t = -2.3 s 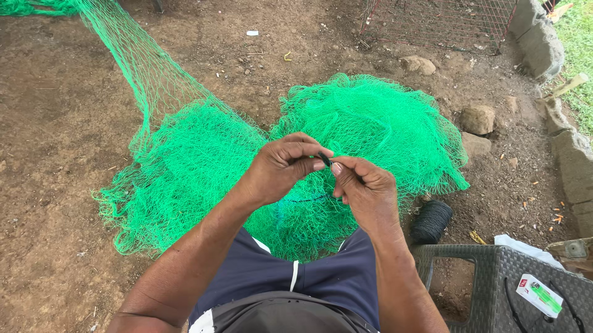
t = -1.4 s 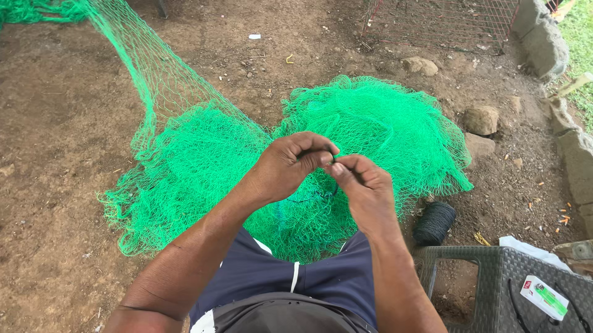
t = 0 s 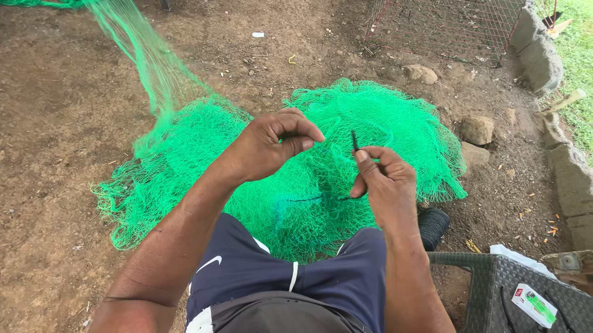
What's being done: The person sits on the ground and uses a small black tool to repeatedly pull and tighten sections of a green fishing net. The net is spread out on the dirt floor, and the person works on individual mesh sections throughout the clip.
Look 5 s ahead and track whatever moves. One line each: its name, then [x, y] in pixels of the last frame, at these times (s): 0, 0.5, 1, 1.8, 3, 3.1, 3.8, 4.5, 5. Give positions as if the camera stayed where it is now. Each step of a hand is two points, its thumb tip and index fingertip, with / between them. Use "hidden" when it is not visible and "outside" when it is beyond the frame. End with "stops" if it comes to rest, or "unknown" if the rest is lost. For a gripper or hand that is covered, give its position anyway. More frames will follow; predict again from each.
black cord with stiff pointed tip: [356, 146] [328, 168] [339, 167] [326, 182] [336, 192] [338, 193] [333, 194] [336, 181] [371, 173]
green fishing net: [283, 176] [284, 181] [285, 169] [290, 164] stops
left hand: [315, 146]/[321, 141] [319, 148]/[323, 144] [333, 175]/[343, 165] [324, 183]/[330, 185] [323, 189]/[322, 186] [324, 190]/[322, 186] [328, 195]/[336, 188] [336, 181]/[342, 183] [327, 191]/[330, 183]
right hand: [359, 151]/[353, 152] [337, 175]/[332, 168] [347, 169]/[342, 166] [328, 196]/[325, 181] [344, 200]/[341, 193] [345, 200]/[344, 194] [342, 200]/[337, 194] [337, 194]/[334, 182] [370, 185]/[366, 182]

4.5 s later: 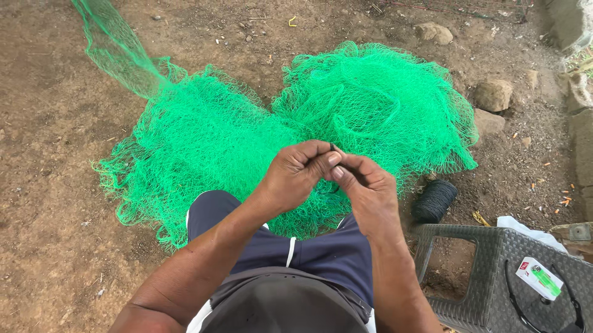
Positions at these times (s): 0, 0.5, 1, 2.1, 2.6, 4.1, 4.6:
black cord with stiff pointed tip: [335, 157] [373, 148] [372, 146] [335, 157] [336, 157] [384, 143] [384, 137]
green fishing net: [284, 139] [283, 136] [283, 137] [283, 136] [280, 141] [310, 129] [308, 139]
left hand: [335, 158]/[341, 160] [325, 167]/[329, 159] [320, 159]/[319, 157] [330, 166]/[336, 160] [326, 145]/[327, 145] [346, 162]/[350, 148] [324, 140]/[324, 140]
right hand: [336, 171]/[334, 158] [371, 161]/[368, 158] [377, 157]/[374, 153] [344, 165]/[340, 162] [355, 162]/[349, 157] [389, 154]/[383, 147] [389, 148]/[381, 142]

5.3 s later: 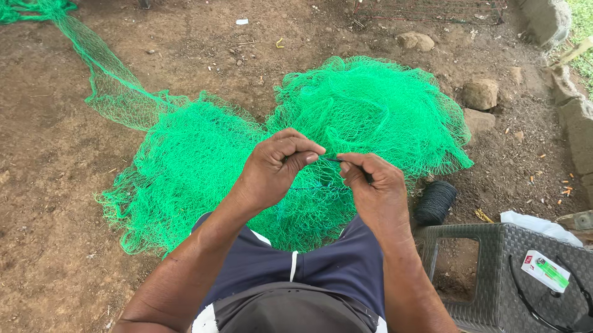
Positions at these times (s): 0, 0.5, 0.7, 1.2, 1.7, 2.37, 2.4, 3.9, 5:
black cord with stiff pointed tip: [335, 160] [329, 164] [333, 161] [322, 160] [327, 165] [380, 147] [380, 147] [328, 158] [374, 149]
left hand: [316, 158]/[320, 152] [315, 153]/[319, 146] [325, 166]/[331, 158] [309, 138]/[314, 136] [325, 162]/[330, 158] [321, 164]/[321, 160] [320, 163]/[321, 160] [310, 136]/[314, 138] [325, 158]/[323, 157]
right hand: [343, 165]/[341, 158] [337, 171]/[332, 164] [339, 167]/[333, 160] [334, 191]/[333, 180] [329, 171]/[325, 163] [378, 158]/[371, 153] [379, 157]/[371, 152] [347, 177]/[345, 168] [377, 160]/[373, 160]

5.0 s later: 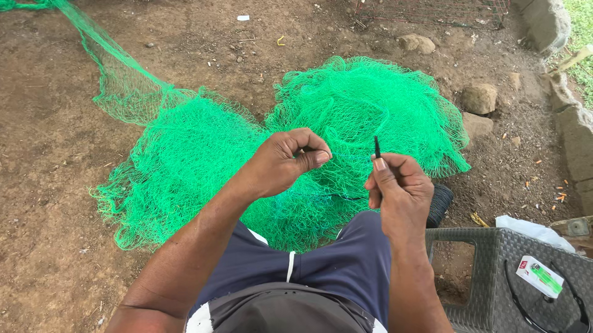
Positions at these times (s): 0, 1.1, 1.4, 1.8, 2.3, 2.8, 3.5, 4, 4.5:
black cord with stiff pointed tip: [377, 150] [341, 166] [326, 163] [336, 162] [401, 154] [370, 160] [351, 160] [338, 162] [370, 159]
left hand: [328, 158]/[327, 157] [336, 166]/[340, 163] [318, 142]/[323, 142] [334, 157]/[339, 156] [334, 167]/[336, 165] [336, 160]/[334, 156] [344, 164]/[350, 157] [329, 141]/[334, 141] [338, 160]/[343, 153]
right hand: [380, 161]/[376, 162] [346, 176]/[343, 169] [349, 191]/[345, 179] [332, 175]/[331, 164] [398, 170]/[389, 166] [370, 166]/[370, 158] [360, 172]/[354, 166] [359, 183]/[356, 173] [367, 170]/[362, 164]

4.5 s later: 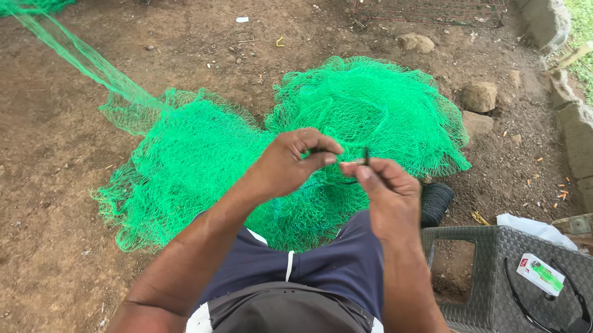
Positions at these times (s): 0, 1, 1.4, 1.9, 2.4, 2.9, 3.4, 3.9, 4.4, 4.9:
black cord with stiff pointed tip: [366, 158] [385, 151] [392, 148] [384, 147] [336, 164] [331, 166] [338, 160] [321, 157] [327, 143] [291, 140]
green fishing net: [284, 157] [283, 159] [284, 159] [284, 160] [279, 159] [276, 163] [272, 160] [290, 155] stops
left hand: [333, 159]/[339, 153] [329, 171]/[331, 168] [329, 178]/[325, 165] [323, 157]/[321, 154] [324, 156]/[319, 152] [328, 156]/[328, 153] [330, 144]/[338, 146] [313, 135]/[321, 141] [325, 115]/[335, 132] [258, 96]/[275, 111]
right hand: [363, 170]/[358, 163] [387, 162]/[384, 158] [392, 160]/[389, 155] [385, 161]/[382, 154] [345, 172]/[342, 164] [341, 175]/[337, 167] [350, 176]/[347, 161] [340, 196]/[341, 184] [306, 191]/[305, 185] [316, 183]/[311, 181]

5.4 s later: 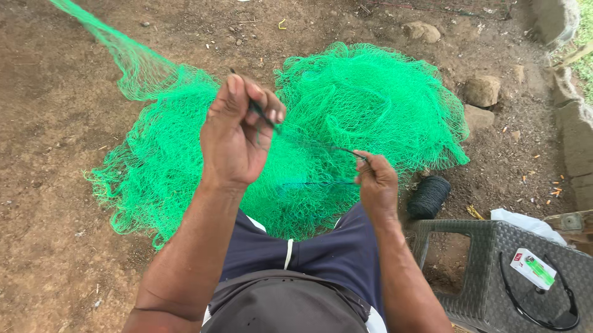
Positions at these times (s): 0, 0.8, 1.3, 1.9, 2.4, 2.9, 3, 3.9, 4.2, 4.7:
black cord with stiff pointed tip: [278, 131] [347, 139] [355, 123] [348, 111] [355, 121] [330, 138] [330, 142] [314, 168] [323, 176] [361, 167]
green fishing net: [285, 146] [283, 150] [280, 151] [277, 153] [281, 151] [270, 148] stops
left hand: [232, 84]/[252, 102] [352, 85]/[361, 100] [362, 38]/[385, 63] [331, 24]/[360, 47] [351, 53]/[366, 72] [331, 98]/[340, 113] [330, 103]/[337, 117] [306, 149]/[315, 154] [321, 158]/[329, 161] [322, 170]/[324, 159]
right hand: [358, 161]/[353, 156] [355, 140]/[357, 122] [302, 180]/[304, 175] [510, 94]/[513, 95] [458, 122]/[446, 124] [393, 162]/[397, 138] [386, 156]/[388, 134] [402, 174]/[404, 162] [331, 182]/[331, 160] [358, 181]/[354, 170]

